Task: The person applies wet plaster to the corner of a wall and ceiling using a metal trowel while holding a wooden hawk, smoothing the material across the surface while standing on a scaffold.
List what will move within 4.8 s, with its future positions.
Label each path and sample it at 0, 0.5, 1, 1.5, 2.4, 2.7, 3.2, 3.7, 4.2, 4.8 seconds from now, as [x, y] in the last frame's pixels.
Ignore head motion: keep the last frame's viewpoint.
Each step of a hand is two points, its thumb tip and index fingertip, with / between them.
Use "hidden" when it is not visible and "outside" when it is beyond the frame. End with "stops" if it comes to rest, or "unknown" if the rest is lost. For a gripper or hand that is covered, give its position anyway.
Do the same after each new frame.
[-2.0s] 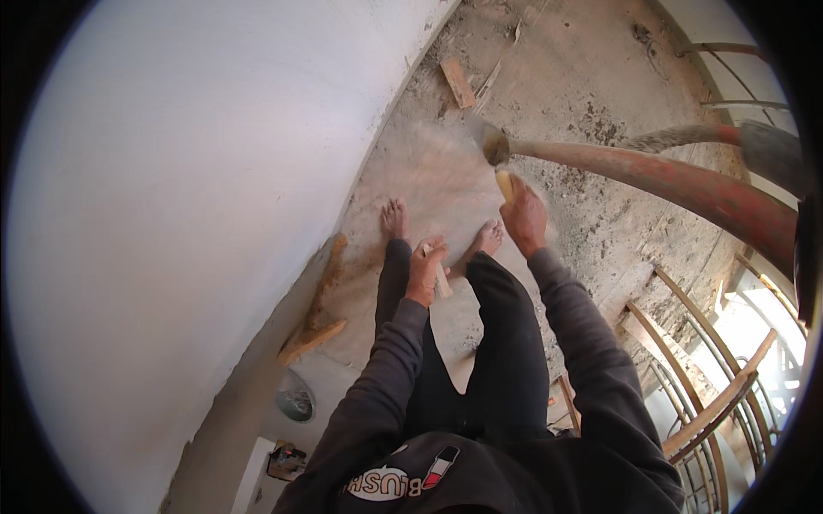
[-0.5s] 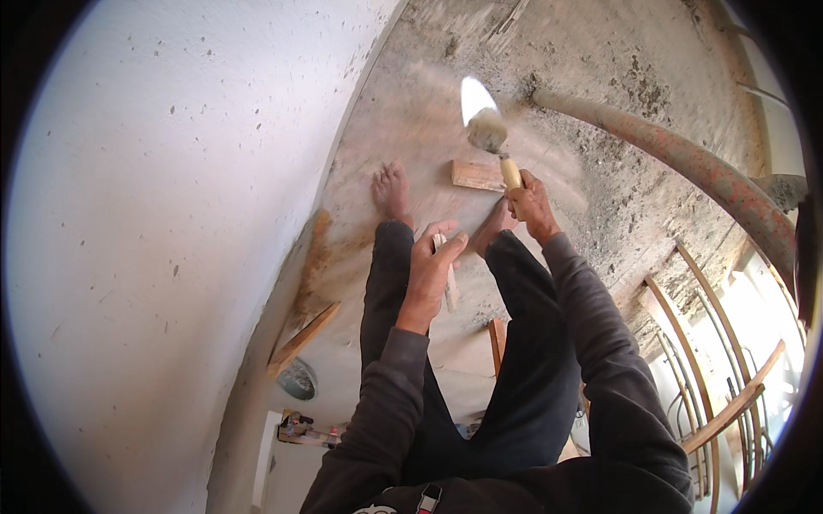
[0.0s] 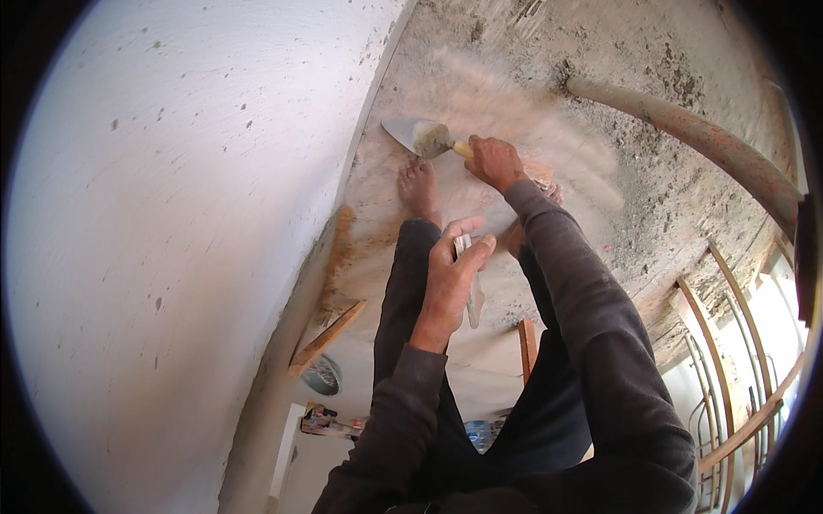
metal trowel with wooden handle: [435, 141] [508, 67] [498, 87] [483, 47] [437, 69] [429, 50] [441, 39] [463, 30] [478, 22] outside
flat beige tile piece: [472, 281] [467, 275] [467, 268] [465, 258] [457, 252] [458, 246] [462, 242] [467, 239] stops
left hand: [490, 241]/[485, 226] [489, 231]/[483, 217] [490, 224]/[482, 213] [487, 213]/[481, 203] [478, 207]/[473, 198] [478, 203]/[475, 194] [481, 197]/[479, 189] [484, 194]/[482, 185] [490, 189]/[487, 182] [487, 188]/[484, 182]
right hand: [468, 159]/[476, 148] [515, 106]/[528, 107] [511, 131]/[524, 132] [509, 79]/[521, 78] [453, 95]/[441, 106] [440, 75]/[436, 88] [462, 69]/[471, 79] [495, 61]/[504, 59] [511, 52]/[522, 51] [467, 19]/[457, 30]

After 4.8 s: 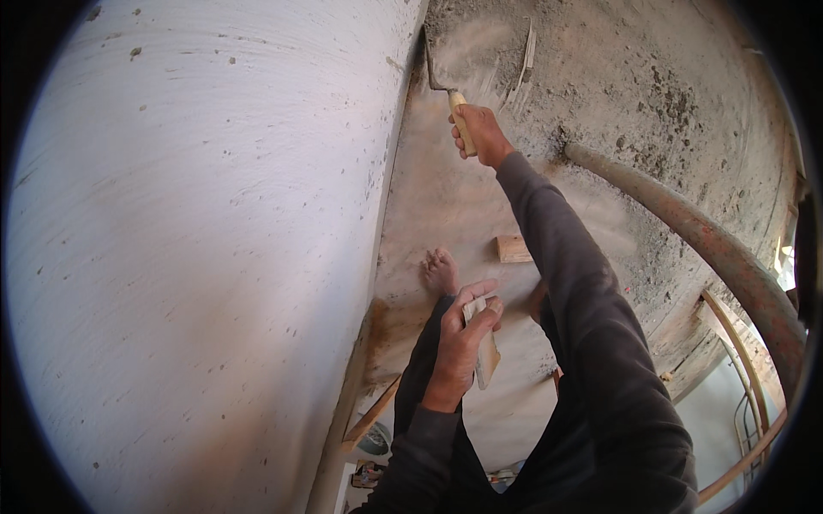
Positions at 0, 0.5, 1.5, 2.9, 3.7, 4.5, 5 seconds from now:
metal trowel with wooden handle: [441, 87] [450, 67] [493, 73] [538, 32] [549, 80] [539, 130] [540, 159]
flat beige tile piece: [485, 343] [487, 343] [490, 343] [485, 341] [490, 346] [489, 363] [494, 369]
left hand: [497, 304]/[496, 290] [499, 302]/[498, 285] [501, 303]/[500, 287] [497, 301]/[496, 283] [500, 304]/[501, 289] [501, 326]/[502, 308] [509, 335]/[507, 317]
right hand: [458, 108]/[451, 119] [467, 93]/[466, 104] [512, 111]/[528, 113] [543, 63]/[541, 75] [546, 114]/[542, 126] [536, 172]/[543, 176] [544, 197]/[547, 204]

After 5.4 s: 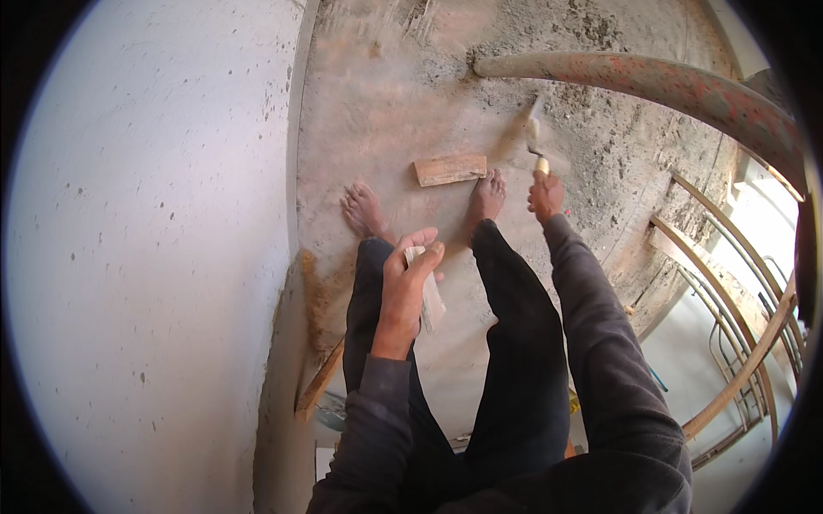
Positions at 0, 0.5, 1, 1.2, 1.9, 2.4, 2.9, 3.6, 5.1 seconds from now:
metal trowel with wooden handle: [534, 137] [562, 111] [503, 44] [495, 43] [479, 139] [487, 60] [400, 104] [493, 136] [518, 151]
flat beige tile piece: [428, 290] [444, 291] [462, 299] [465, 300] [464, 298] [455, 297] [453, 297] [457, 299] [464, 294]
left hand: [437, 245]/[436, 235] [453, 247]/[448, 236] [470, 256]/[463, 244] [473, 258]/[465, 245] [473, 256]/[465, 243] [466, 256]/[461, 243] [462, 254]/[457, 243] [467, 257]/[460, 246] [479, 255]/[470, 243]
right hand: [534, 171]/[532, 179] [569, 154]/[580, 147] [558, 97]/[552, 79] [552, 85]/[542, 69] [495, 167]/[485, 172] [483, 84]/[466, 91] [419, 133]/[417, 142] [516, 171]/[514, 178] [544, 177]/[543, 184]

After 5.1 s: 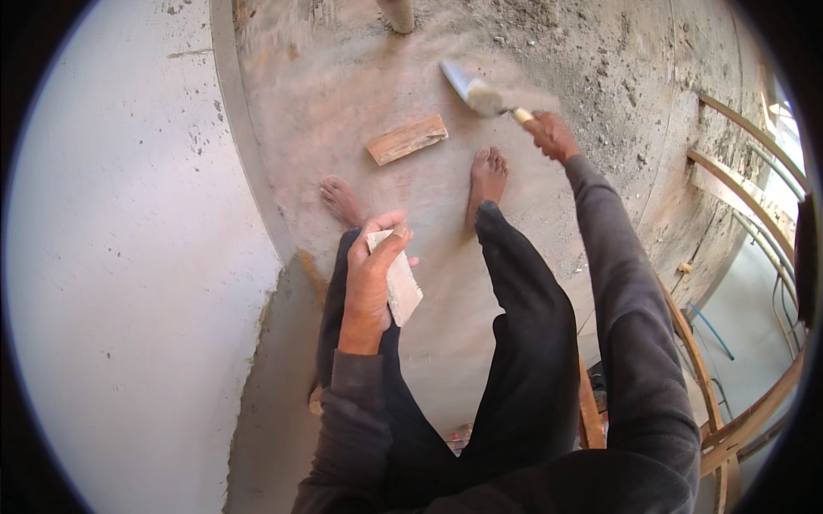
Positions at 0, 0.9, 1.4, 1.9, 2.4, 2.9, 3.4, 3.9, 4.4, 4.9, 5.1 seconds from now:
metal trowel with wooden handle: [486, 100] [485, 306] [480, 318] [497, 248] [488, 304] [486, 305] [488, 292] [495, 268] [471, 274] [462, 301] [469, 290]
flat beige tile piece: [397, 278] [415, 275] [456, 302] [454, 293] [460, 290] stops
left hand: [402, 230]/[404, 217] [443, 233]/[442, 223] [489, 281]/[472, 263] [486, 280]/[461, 260] [490, 276]/[466, 258] stops
right hand: [524, 122]/[528, 130] [463, 334]/[464, 334] [452, 316]/[452, 320] [455, 252]/[462, 257] [464, 299]/[462, 300] [462, 300]/[460, 302] [456, 291]/[456, 294] [456, 268]/[455, 272] [441, 259]/[440, 265] [440, 286]/[437, 290] [445, 274]/[442, 278]

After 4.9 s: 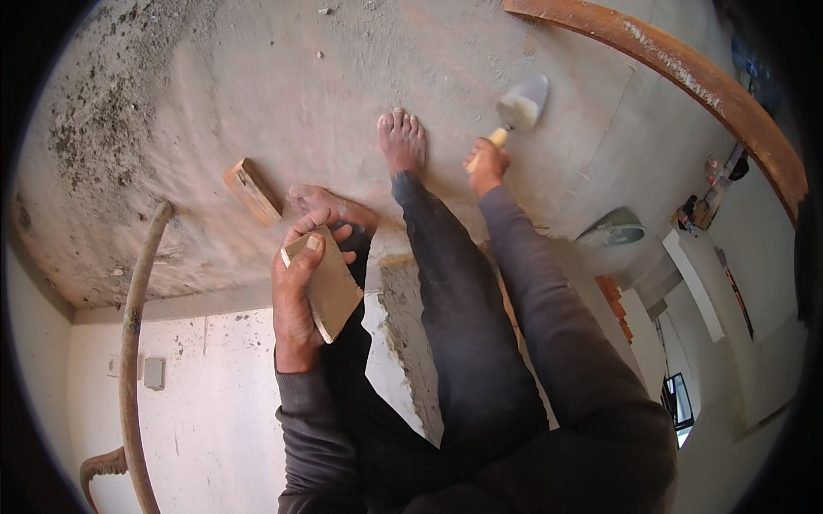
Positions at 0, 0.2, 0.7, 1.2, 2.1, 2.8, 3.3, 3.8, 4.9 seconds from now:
metal trowel with wooden handle: [514, 114] [504, 98] [479, 83] [404, 34] [363, 54] [364, 92] outside [481, 98] [396, 6]
flat beige tile piece: [328, 285] [331, 283] [337, 283] [333, 285] [315, 300] [327, 298] [327, 301] [341, 316] [361, 157]
left hand: [317, 240]/[328, 215] [321, 238]/[333, 213] [324, 235]/[333, 211] [319, 237]/[330, 214] [287, 260]/[306, 230] [296, 259]/[311, 232] [296, 260]/[314, 230] [310, 278]/[324, 243] [396, 152]/[354, 134]
right hand: [477, 137]/[483, 140] [464, 124]/[468, 129] [440, 120]/[449, 119] [399, 93]/[405, 96] [363, 120]/[369, 118] [421, 139]/[425, 122] [461, 11]/outside [477, 156]/[479, 154] [393, 71]/[409, 32]

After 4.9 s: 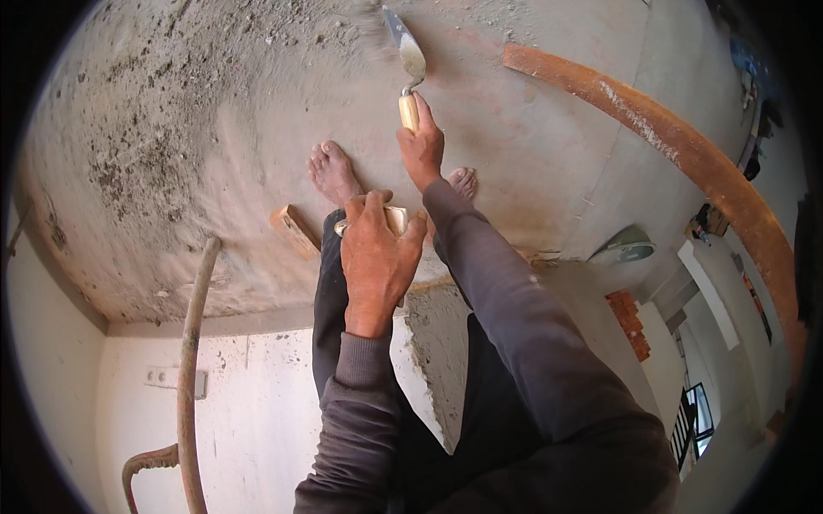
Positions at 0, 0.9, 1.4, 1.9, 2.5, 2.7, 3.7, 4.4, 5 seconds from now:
metal trowel with wooden handle: [411, 69] [541, 150] [544, 97] [559, 44] [564, 116] [510, 162] [424, 24] [495, 41] outside
flat beige tile piece: [392, 221] [398, 207] [403, 203] [412, 200] [434, 199] [425, 208] [397, 199] [399, 194] [408, 187]
left hand: [418, 218]/[386, 201] [428, 203]/[401, 185] [436, 199]/[408, 181] [444, 197]/[417, 178] [470, 193]/[436, 172] [460, 202]/[429, 184] [430, 189]/[402, 172] [435, 184]/[403, 168] [440, 173]/[412, 160]
right hand: [412, 130]/[425, 94] [523, 186]/[521, 185] [535, 135]/[539, 137] [548, 107]/[551, 101] [558, 156]/[558, 159] [519, 207]/[520, 214] [419, 79]/[431, 71] [443, 45]/[448, 50] outside

